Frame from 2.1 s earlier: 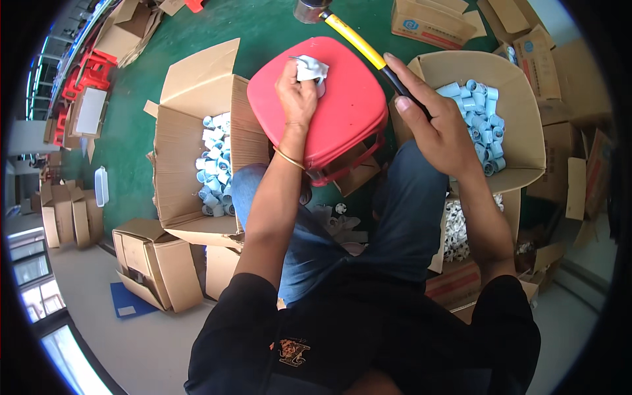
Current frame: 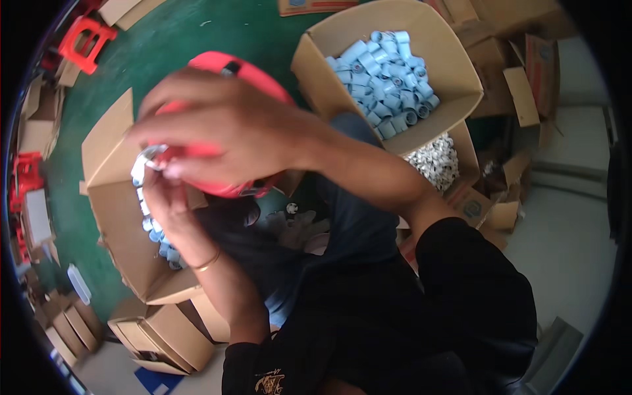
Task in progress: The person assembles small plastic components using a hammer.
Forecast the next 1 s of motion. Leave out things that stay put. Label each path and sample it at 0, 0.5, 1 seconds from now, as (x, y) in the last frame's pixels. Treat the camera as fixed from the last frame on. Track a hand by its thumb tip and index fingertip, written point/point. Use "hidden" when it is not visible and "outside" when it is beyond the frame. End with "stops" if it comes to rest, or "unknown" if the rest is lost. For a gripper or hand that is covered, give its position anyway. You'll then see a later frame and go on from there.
white cloth: (150, 158) (131, 184) (135, 184)
left hand: (142, 152)/(154, 136) (132, 187)/(138, 176) (134, 187)/(140, 181)
right hand: (187, 141)/(153, 121) (354, 92)/(355, 76) (330, 79)/(336, 68)

